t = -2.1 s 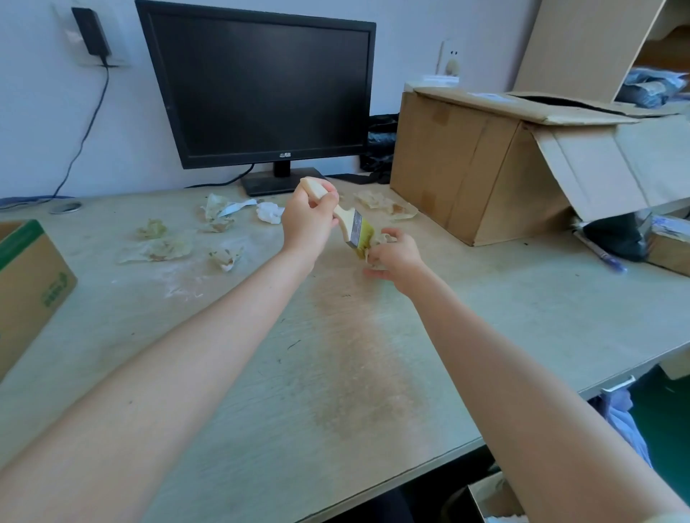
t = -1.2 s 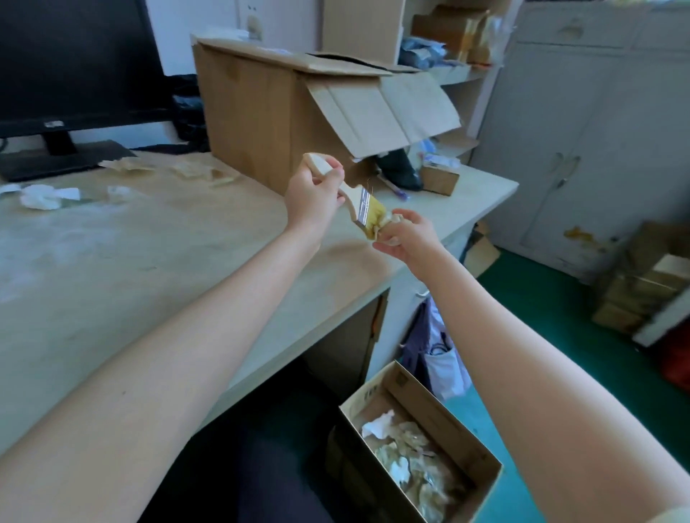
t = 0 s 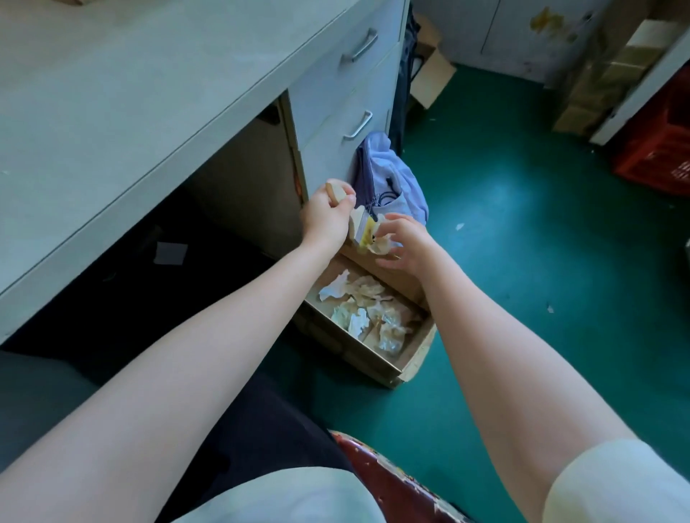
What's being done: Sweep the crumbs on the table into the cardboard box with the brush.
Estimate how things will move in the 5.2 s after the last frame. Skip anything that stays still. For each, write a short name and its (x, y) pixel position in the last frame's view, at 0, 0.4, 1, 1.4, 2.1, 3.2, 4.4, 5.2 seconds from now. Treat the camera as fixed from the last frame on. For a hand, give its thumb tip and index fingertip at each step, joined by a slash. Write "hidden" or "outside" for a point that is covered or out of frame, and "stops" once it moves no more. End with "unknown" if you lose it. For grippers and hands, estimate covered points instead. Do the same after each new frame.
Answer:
wooden brush with yellow bristles: (354, 219) (339, 232) (326, 221) (334, 105) outside hidden hidden hidden
small crumpled stained tissue: (381, 239) (367, 252) (359, 289) (359, 289) hidden hidden hidden hidden
left hand: (350, 197)/(358, 198) (333, 209)/(336, 209) (318, 193)/(319, 192) (331, 50)/(329, 48) outside unknown
right hand: (375, 240)/(379, 218) (365, 257)/(369, 240) (369, 245)/(364, 234) (388, 164)/(377, 149) outside outside outside outside

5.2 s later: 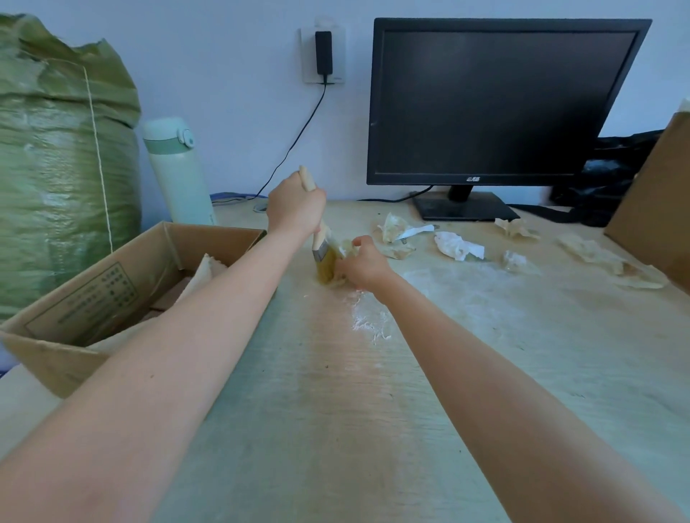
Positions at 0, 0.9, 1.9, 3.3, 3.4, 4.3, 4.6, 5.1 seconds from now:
wooden brush with yellow bristles: (319, 234) (321, 222) (447, 214) hidden hidden outside outside outside
bunch of yellowish crumpled tissues: (341, 264) (349, 257) (482, 264) outside hidden outside outside outside
left hand: (317, 192)/(320, 195) (315, 192)/(323, 194) (428, 178)/(438, 174) unknown
right hand: (337, 266)/(352, 244) (356, 256)/(356, 253) (473, 269)/(474, 270) outside outside outside outside outside

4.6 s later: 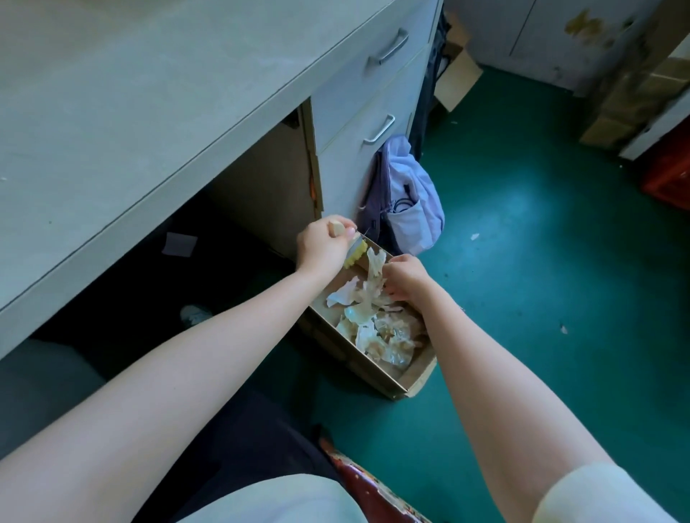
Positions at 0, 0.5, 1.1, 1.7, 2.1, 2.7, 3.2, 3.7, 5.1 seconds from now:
wooden brush with yellow bristles: (350, 245) (344, 256) (353, 48) outside outside outside outside outside outside
bunch of yellowish crumpled tissues: (373, 278) (368, 313) (368, 313) hidden hidden hidden hidden hidden hidden
left hand: (350, 226)/(357, 227) (342, 234)/(346, 236) outside outside outside outside outside outside outside
right hand: (388, 277)/(390, 273) (386, 277)/(377, 266) (432, 137)/(411, 128) outside outside outside outside outside outside

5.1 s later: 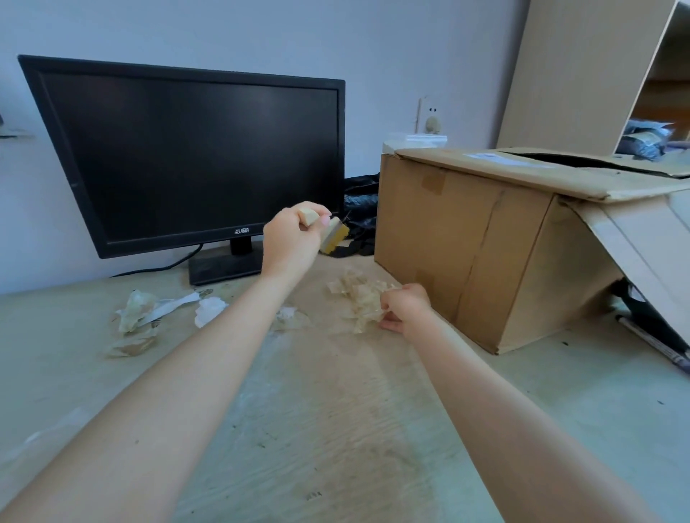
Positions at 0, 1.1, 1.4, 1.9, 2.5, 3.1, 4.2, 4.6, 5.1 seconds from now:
wooden brush with yellow bristles: (326, 229) (363, 279) (390, 293) (601, 435) hidden outside outside outside outside
bunch of beige crumpled tissues: (363, 299) (396, 309) (425, 329) (616, 470) outside outside outside stops
left hand: (322, 214)/(331, 219) (348, 249)/(356, 256) (372, 250)/(383, 263) (589, 366)/(623, 404) unknown
right hand: (383, 306)/(399, 288) (404, 323)/(400, 302) (433, 349)/(430, 319) (608, 490)/(584, 433) outside outside outside outside outside

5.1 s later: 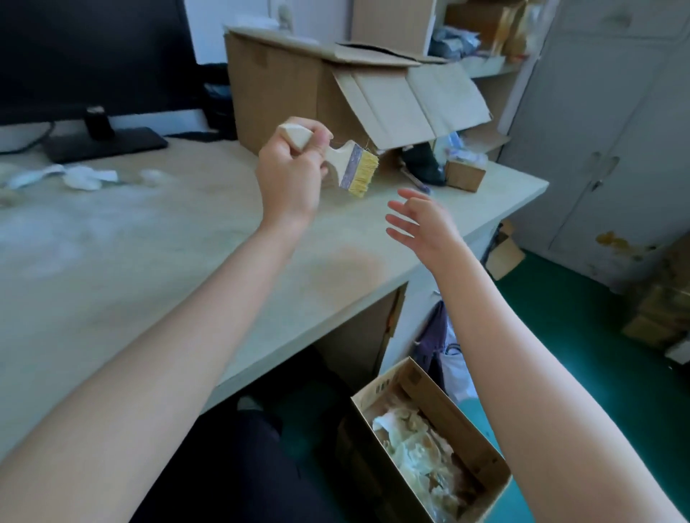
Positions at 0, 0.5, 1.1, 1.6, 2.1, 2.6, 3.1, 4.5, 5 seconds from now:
wooden brush with yellow bristles: (335, 159) (83, 122) outside outside (51, 140) (86, 117) (183, 148) (477, 311) (447, 377)
crumpled white tissue: (88, 178) (88, 178) (88, 178) (88, 178) (113, 176) (155, 139) (246, 176) (495, 342) (451, 403)
left hand: (321, 132)/(330, 139) (42, 89)/(48, 91) outside outside (30, 120)/(33, 117) (57, 96)/(64, 95) (154, 125)/(162, 128) (475, 288)/(476, 291) (448, 357)/(455, 364)
right hand: (402, 210)/(397, 191) (229, 154)/(216, 139) (158, 160)/(150, 151) (154, 170)/(156, 167) (124, 173)/(123, 165) (134, 150)/(150, 136) (230, 181)/(237, 167) (487, 346)/(489, 333) (455, 410)/(454, 396)

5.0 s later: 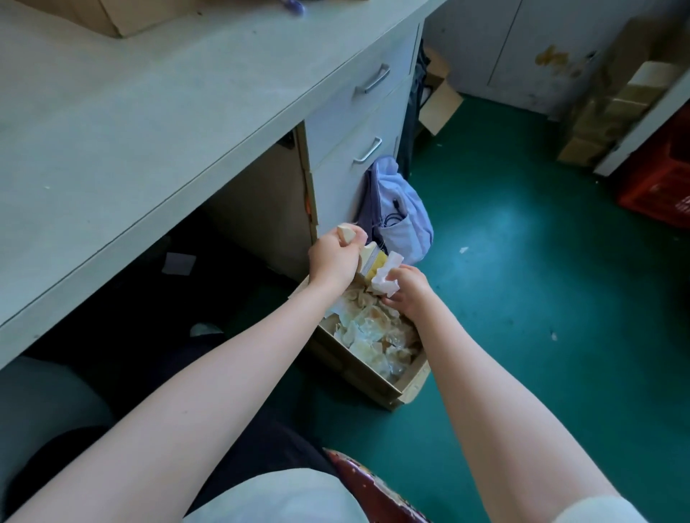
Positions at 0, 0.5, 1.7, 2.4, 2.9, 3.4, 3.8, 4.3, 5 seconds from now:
wooden brush with yellow bristles: (363, 253) (359, 270) (240, 5) outside outside outside outside outside outside
crumpled white tissue: (386, 276) (369, 304) (327, 314) (327, 314) hidden hidden hidden hidden hidden
left hand: (362, 232)/(368, 237) (356, 247)/(357, 251) outside outside unknown
right hand: (386, 283)/(387, 269) (382, 297)/(384, 293) (334, 77)/(324, 65) outside outside outside outside outside outside

